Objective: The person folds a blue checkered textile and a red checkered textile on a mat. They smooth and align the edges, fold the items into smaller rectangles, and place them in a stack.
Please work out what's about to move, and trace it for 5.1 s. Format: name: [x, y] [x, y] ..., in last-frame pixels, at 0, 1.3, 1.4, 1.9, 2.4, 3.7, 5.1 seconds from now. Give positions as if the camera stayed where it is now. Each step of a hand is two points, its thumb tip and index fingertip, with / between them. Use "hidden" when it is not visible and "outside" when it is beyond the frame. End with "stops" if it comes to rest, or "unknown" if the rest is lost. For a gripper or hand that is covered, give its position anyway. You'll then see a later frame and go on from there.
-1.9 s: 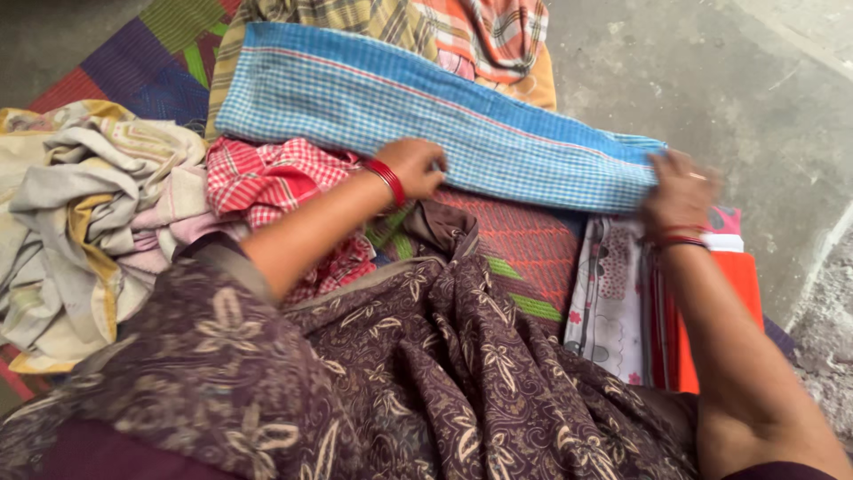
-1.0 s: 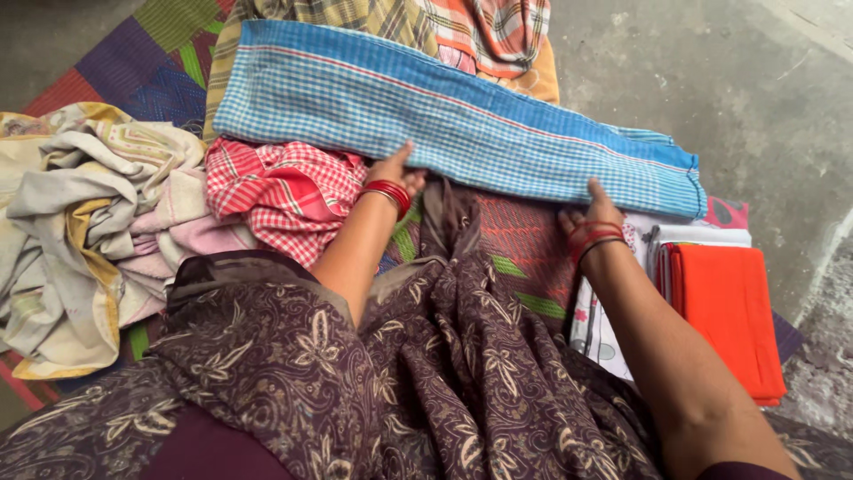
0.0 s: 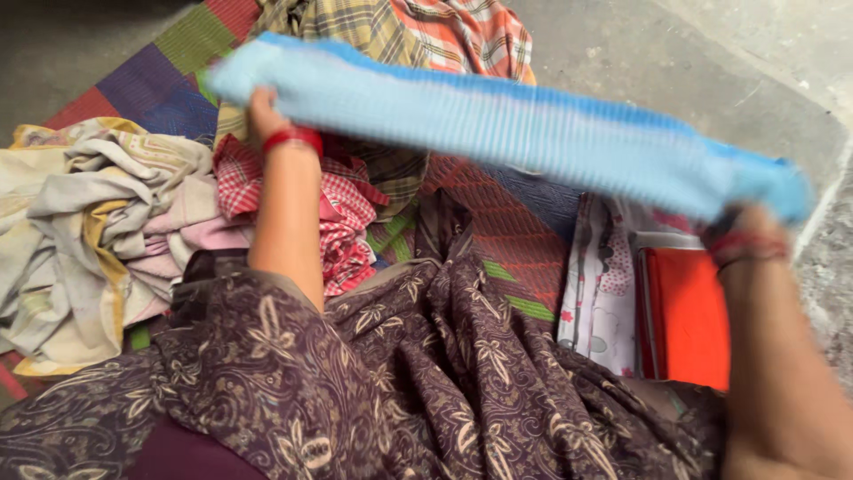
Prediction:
blue checkered cloth: [500, 123] [494, 201] [494, 201] [494, 201] [494, 201] [494, 201] [414, 154]
left hand: [265, 85]/[274, 77] [406, 184]/[399, 147] [399, 182]/[392, 143] [397, 182]/[390, 141] [347, 159]/[330, 138] [386, 193]/[373, 168] [246, 124]/[204, 86]
right hand: [710, 203]/[704, 205] [550, 220]/[576, 189] [568, 216]/[596, 188] [587, 211]/[618, 185] [636, 217]/[666, 207] [590, 220]/[620, 195] [526, 193]/[510, 146]

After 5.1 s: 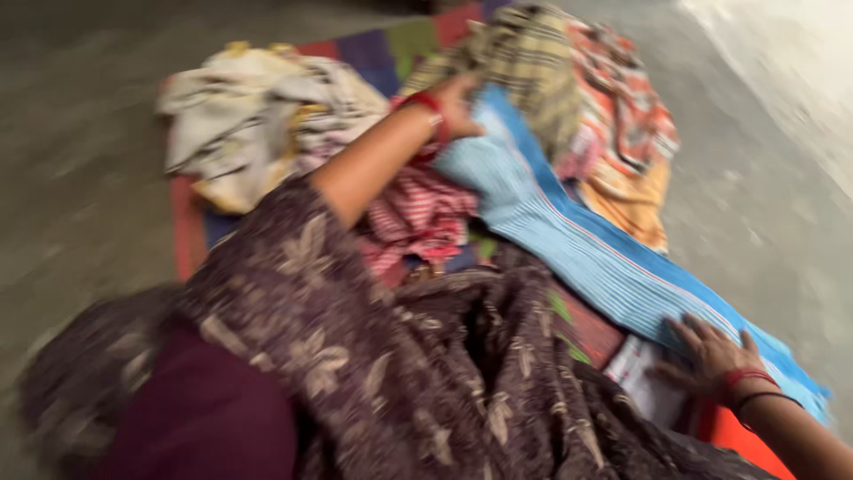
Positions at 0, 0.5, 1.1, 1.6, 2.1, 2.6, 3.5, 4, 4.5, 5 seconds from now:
blue checkered cloth: [593, 253] [606, 244] [609, 197] [568, 101] [503, 256] [381, 242] [365, 102] [553, 171] [661, 212] [792, 275]
red checkered cloth: [420, 213] [420, 213] [525, 215] [524, 216] [428, 240] [249, 163] [300, 172] [434, 218] [478, 271] [570, 240]
left hand: [482, 130]/[476, 82] [512, 149]/[496, 125] [523, 214]/[507, 206] [568, 181]/[549, 145] [513, 99]/[484, 80] [261, 26]/[316, 95] outside outside [382, 8]/[415, 3] [512, 85]/[499, 87]
right hand: [661, 367]/[679, 313] [637, 327]/[647, 280] [561, 241]/[574, 219] [570, 167]/[579, 150] [469, 206]/[473, 183] [397, 278]/[436, 205] [413, 252]/[428, 206] [609, 194]/[609, 173] [777, 198]/[787, 178] outside

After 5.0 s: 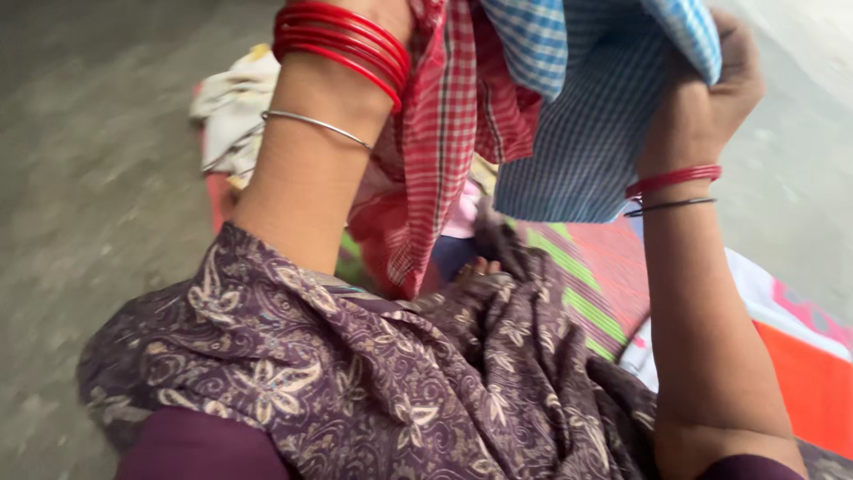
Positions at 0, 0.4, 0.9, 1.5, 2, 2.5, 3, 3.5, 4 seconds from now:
blue checkered cloth: [600, 93] [679, 67] [699, 65] [578, 176] [589, 175] [576, 155] [578, 151] [578, 143] [599, 117]
red checkered cloth: [440, 140] [497, 134] [493, 120] [473, 102] [513, 55] stops
left hand: [350, 36]/[348, 45] [404, 65]/[385, 62] [417, 48]/[395, 40] [454, 68]/[447, 40] [497, 85]/[497, 80] [530, 176]/[525, 179] [549, 178]/[544, 192] [524, 110]/[525, 115] [482, 65]/[484, 68]
right hand: [684, 45]/[684, 25] [790, 58]/[795, 28] [820, 158]/[835, 116] [618, 260]/[621, 240] [585, 224]/[588, 206] [640, 243]/[629, 252] [693, 226]/[680, 234] [726, 230]/[720, 234] [838, 195]/[827, 185]

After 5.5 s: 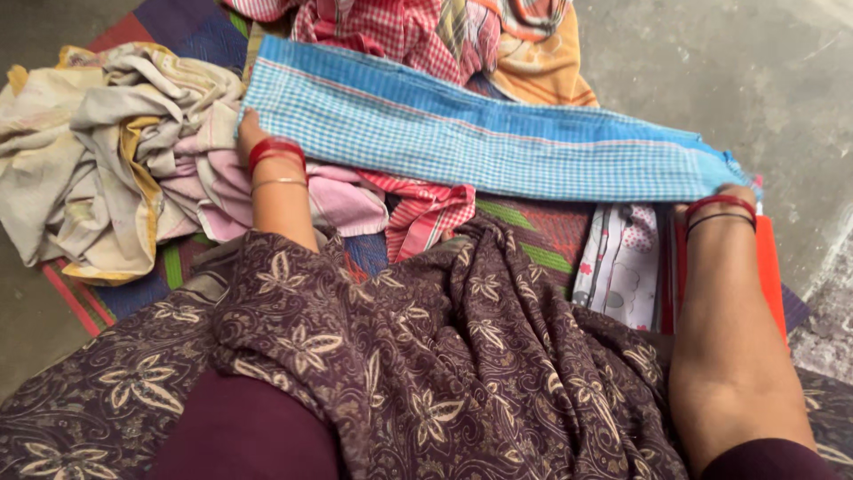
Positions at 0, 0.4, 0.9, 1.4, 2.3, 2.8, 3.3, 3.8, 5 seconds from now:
blue checkered cloth: [480, 140] [489, 135] [489, 135] [489, 135] [478, 130] [465, 152] [469, 154] [470, 151] [424, 137]
left hand: [248, 99]/[254, 105] [434, 98]/[434, 84] [402, 107]/[386, 76] [406, 126]/[386, 84] [281, 79]/[236, 67] [251, 69]/[221, 44] [374, 131]/[356, 108] [391, 135]/[375, 102] [457, 129]/[459, 136]
right hand: [744, 171]/[741, 180] [622, 140]/[673, 115] [571, 154]/[596, 134] [580, 163]/[604, 131] [706, 167]/[752, 162] [694, 176]/[727, 150] [656, 165]/[678, 158] [695, 177]/[735, 175] [513, 152]/[517, 135]

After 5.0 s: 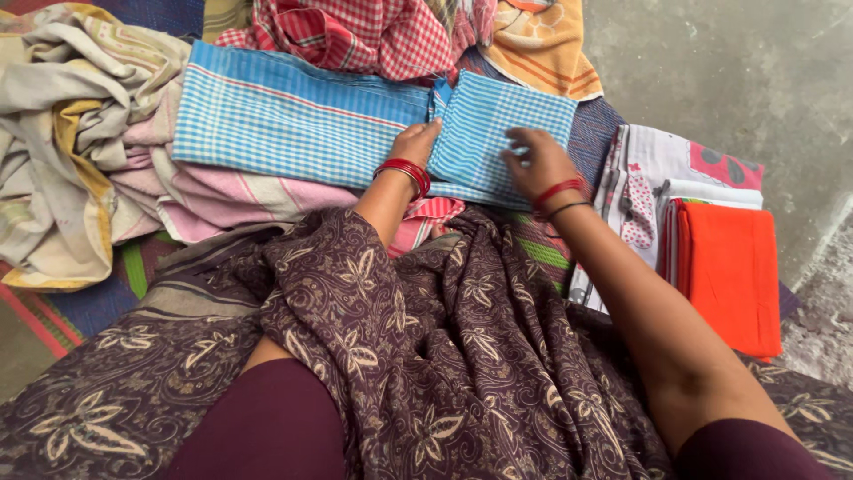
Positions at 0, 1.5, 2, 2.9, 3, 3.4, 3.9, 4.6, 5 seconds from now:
blue checkered cloth: [407, 133] [395, 140] [390, 142] [384, 148] [381, 150] [365, 143] [361, 142] [414, 159] [415, 155]
left hand: [442, 125]/[445, 132] [462, 134]/[450, 139] [458, 142]/[444, 143] [447, 166]/[425, 118] [447, 156]/[448, 116] [399, 164]/[403, 132] [399, 165]/[395, 117] [442, 185]/[446, 134] [452, 165]/[421, 112]
right hand: [505, 154]/[509, 134] [479, 171]/[478, 129] [536, 215]/[525, 179] [544, 222]/[551, 178] [542, 220]/[554, 174] [517, 213]/[532, 187] [539, 152]/[545, 158] [523, 171]/[548, 130] [528, 174]/[547, 148]

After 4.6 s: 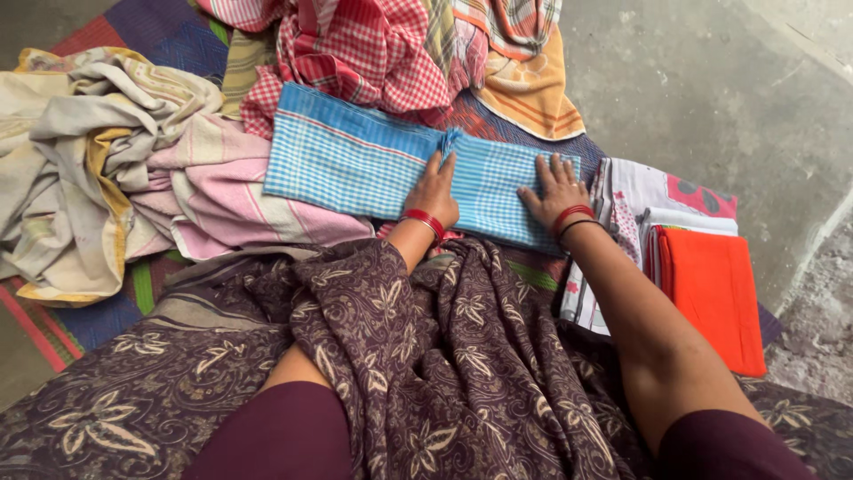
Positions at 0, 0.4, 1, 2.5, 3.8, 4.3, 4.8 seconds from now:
blue checkered cloth: [420, 171] [420, 166] [420, 163] [428, 163] [503, 172] [509, 170] [509, 174]
left hand: [445, 195]/[450, 147] [455, 177]/[427, 128] [488, 147]/[469, 121] [436, 157]/[433, 117] [480, 131]/[472, 116] [495, 189]/[494, 150] [482, 187]/[475, 153]
right hand: [522, 183]/[546, 145] [526, 184]/[544, 161] [534, 143]/[533, 138] [485, 191]/[507, 155] [578, 143]/[554, 149] [564, 159]/[587, 141] [510, 180]/[537, 147]

